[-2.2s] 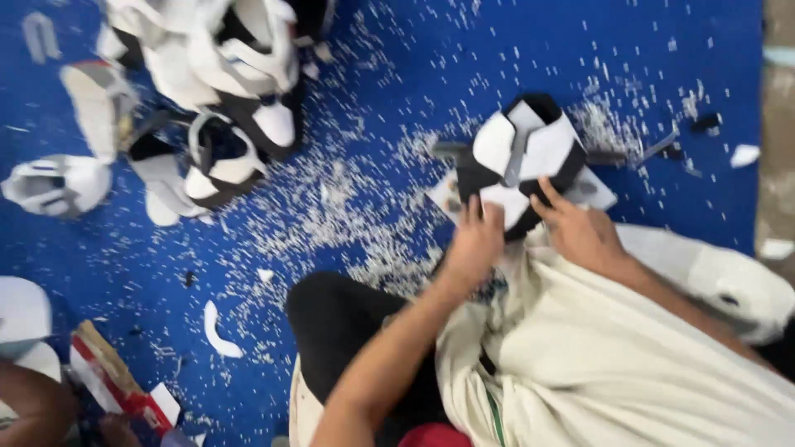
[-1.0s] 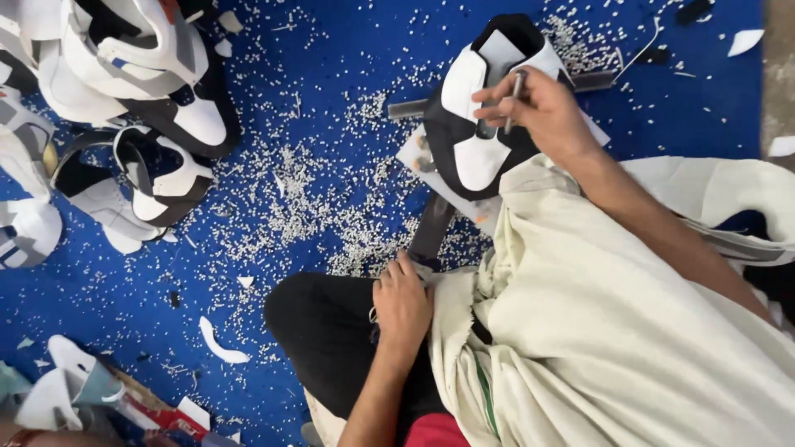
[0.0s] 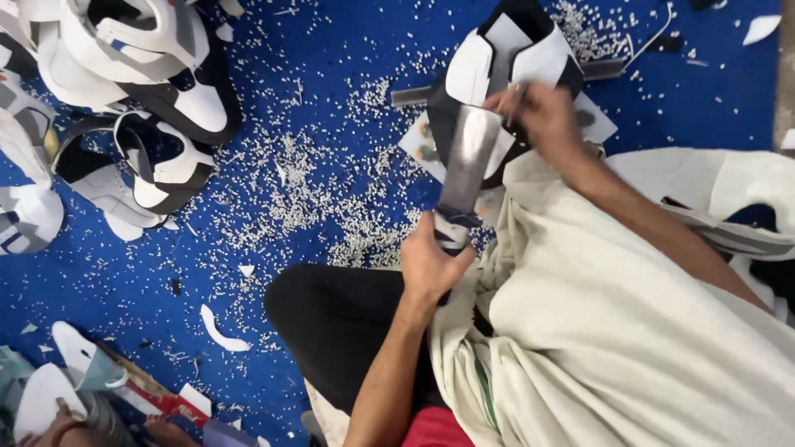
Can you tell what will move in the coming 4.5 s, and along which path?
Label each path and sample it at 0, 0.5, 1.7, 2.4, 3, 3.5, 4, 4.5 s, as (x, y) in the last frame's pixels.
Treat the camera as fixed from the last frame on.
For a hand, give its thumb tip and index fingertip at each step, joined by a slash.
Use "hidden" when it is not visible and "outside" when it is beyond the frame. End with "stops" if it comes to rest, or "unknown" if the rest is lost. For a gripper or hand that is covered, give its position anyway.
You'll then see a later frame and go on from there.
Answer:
flat metal bar with wrapped handle: (463, 180) (402, 328) (467, 159) (445, 161) (425, 183) (358, 389) (365, 368) (396, 300)
thin metal hole punch: (515, 104) (512, 99) (526, 69) (538, 41) (534, 43) (474, 96) (479, 85) (484, 86)
left hand: (473, 243)/(447, 220) (478, 252)/(445, 243) (477, 224)/(454, 208) (480, 234)/(450, 215) (454, 245)/(427, 234) (435, 304)/(396, 292) (448, 271)/(409, 259) (450, 244)/(417, 236)
right hand: (510, 101)/(497, 93) (498, 99)/(492, 99) (519, 64)/(511, 62) (541, 14)/(525, 37) (528, 31)/(520, 36) (465, 106)/(460, 105) (473, 86)/(470, 93) (474, 85)/(468, 90)

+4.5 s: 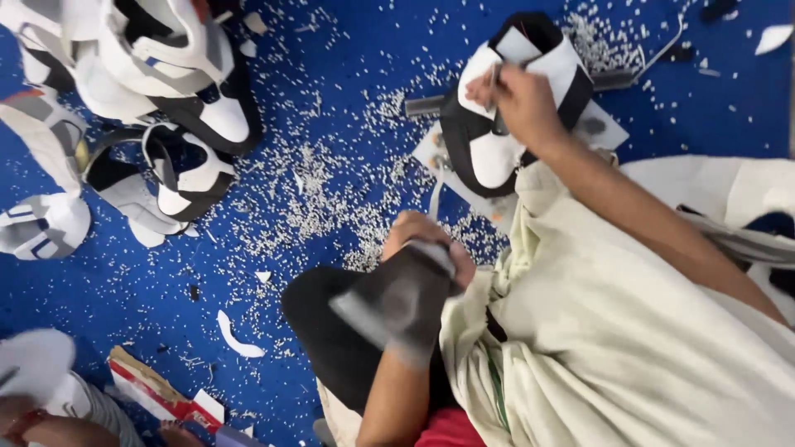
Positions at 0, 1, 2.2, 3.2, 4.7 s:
black and white shoe upper: (512, 104) (512, 104) (539, 63) (97, 100) (97, 100)
white and grey shoe upper with blue stripes: (723, 209) (723, 209) outside (494, 105) (508, 87)
flat metal bar with wrapped handle: (404, 298) (451, 164) (426, 246) stops
thin metal hole punch: (494, 84) (480, 84) hidden hidden (522, 96)
left hand: (458, 243)/(424, 235) (464, 215)/(440, 209) (483, 78)/(451, 76) (410, 133)/(417, 125) (440, 280)/(410, 236)
right hand: (484, 84)/(478, 89) (480, 81)/(476, 75) (688, 179)/(673, 168) (534, 127)/(574, 63) (513, 97)/(513, 95)

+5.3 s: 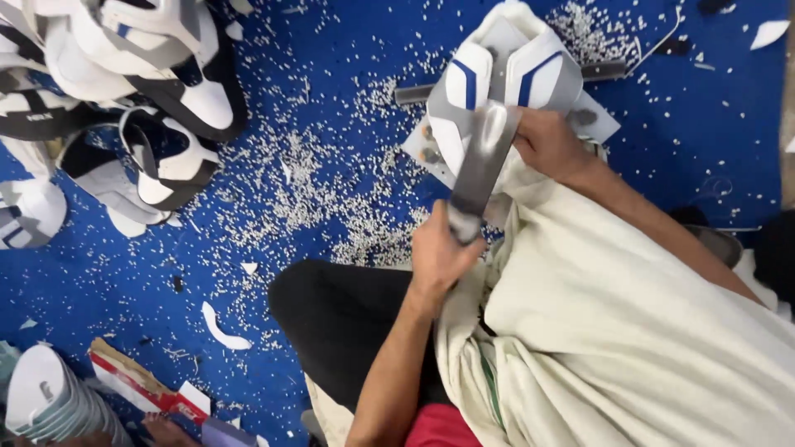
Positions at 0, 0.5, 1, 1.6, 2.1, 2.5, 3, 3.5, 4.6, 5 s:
flat metal bar with wrapped handle: (478, 174) (360, 331) (452, 183) (444, 252) (411, 275) (436, 151) (451, 160) (355, 284) (439, 168) (450, 156)
thin metal hole punch: (514, 83) (514, 72) (514, 64) (515, 71) (518, 52) (532, 27) (531, 33) (479, 82) (486, 64) (489, 50)
left hand: (463, 231)/(451, 229) (473, 278)/(429, 252) (482, 246)/(445, 218) (477, 218)/(451, 210) (478, 231)/(441, 218) (468, 223)/(442, 210) (472, 220)/(442, 199) (445, 301)/(400, 282) (461, 233)/(434, 221) (459, 221)/(434, 206)
right hand: (505, 129)/(487, 114) (505, 83)/(499, 86) (507, 61)/(504, 62) (506, 71)/(498, 73) (507, 49)/(504, 55) (535, 8)/(526, 18) (527, 17)/(514, 18) (469, 88)/(465, 88) (474, 54)/(468, 62) (475, 96)/(458, 89)

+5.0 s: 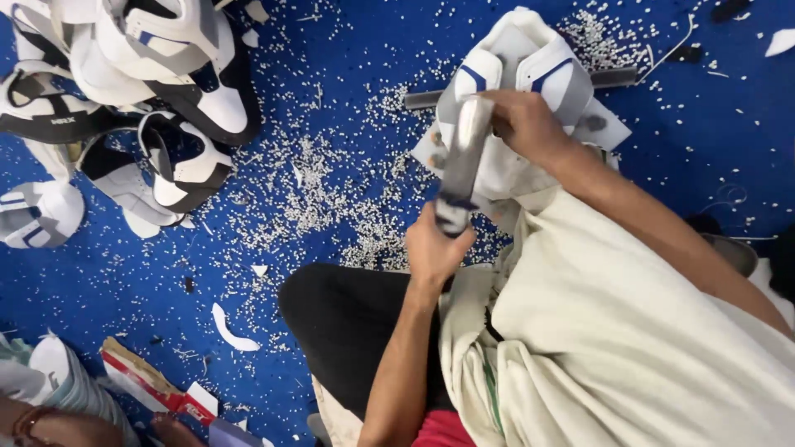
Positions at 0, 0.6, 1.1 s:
flat metal bar with wrapped handle: (463, 164) (445, 159) (435, 166)
thin metal hole punch: (503, 61) (508, 40) (503, 31)
right hand: (489, 106)/(472, 99) (497, 39)/(493, 48) (492, 27)/(487, 38)

